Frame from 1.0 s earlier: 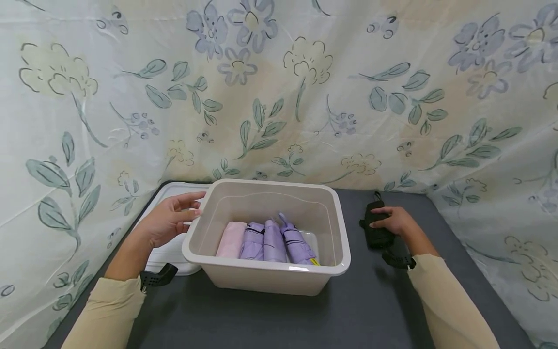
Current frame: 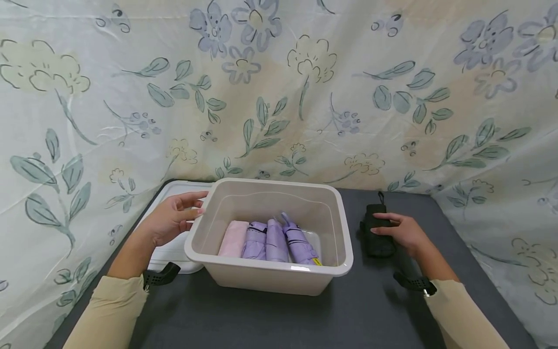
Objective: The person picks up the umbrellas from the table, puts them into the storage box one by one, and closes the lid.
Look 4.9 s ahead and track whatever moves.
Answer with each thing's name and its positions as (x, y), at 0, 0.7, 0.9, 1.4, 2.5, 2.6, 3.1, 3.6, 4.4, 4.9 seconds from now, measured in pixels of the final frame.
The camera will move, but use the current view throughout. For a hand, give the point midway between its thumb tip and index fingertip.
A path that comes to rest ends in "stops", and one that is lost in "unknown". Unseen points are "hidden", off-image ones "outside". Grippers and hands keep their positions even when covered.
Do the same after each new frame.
black folded umbrella: (378, 231) (380, 236) (382, 237) (382, 230) (338, 212) (332, 213) (312, 213) (300, 215) (301, 231) (299, 235)
right hand: (374, 223) (377, 226) (378, 226) (378, 218) (335, 199) (329, 199) (308, 199) (293, 201) (293, 217) (291, 221)

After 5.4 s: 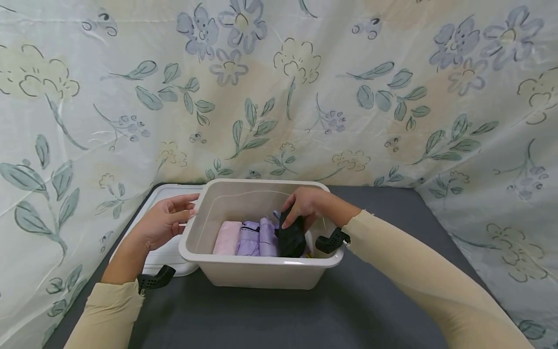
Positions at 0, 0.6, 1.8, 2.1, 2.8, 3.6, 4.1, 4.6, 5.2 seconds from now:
left hand: (200, 203) (200, 203) (199, 204) (199, 204) (188, 213) (184, 217) (185, 219) (185, 220) (179, 218)
right hand: (284, 220) (286, 224) (297, 218) (293, 211) (317, 213) (320, 258) (322, 266) stops

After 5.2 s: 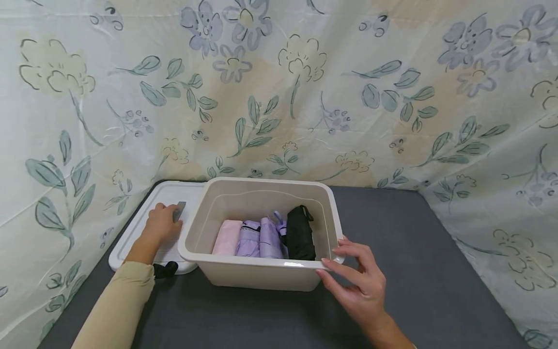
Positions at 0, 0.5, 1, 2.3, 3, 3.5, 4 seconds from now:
white box lid with gray handle: (170, 222) (171, 221) (172, 221) (168, 214) (162, 201) (158, 194) (158, 187)
left hand: (179, 215) (176, 215) (176, 217) (172, 212) (164, 198) (160, 191) (161, 184)

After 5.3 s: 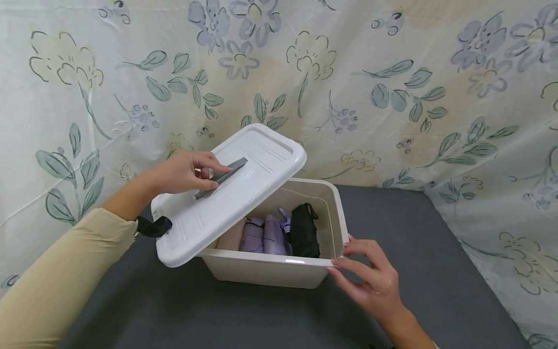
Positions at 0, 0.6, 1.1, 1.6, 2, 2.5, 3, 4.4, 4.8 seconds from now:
white box lid with gray handle: (223, 181) (253, 201) (262, 205) (268, 206) (268, 212) (269, 213) (269, 217) (270, 216) (271, 223)
left hand: (224, 180) (255, 202) (265, 206) (271, 208) (273, 213) (273, 216) (273, 219) (227, 188) unknown
right hand: (336, 269) (339, 280) (341, 276) (346, 263) (338, 264) (336, 267) (335, 272) (336, 269) (338, 274)

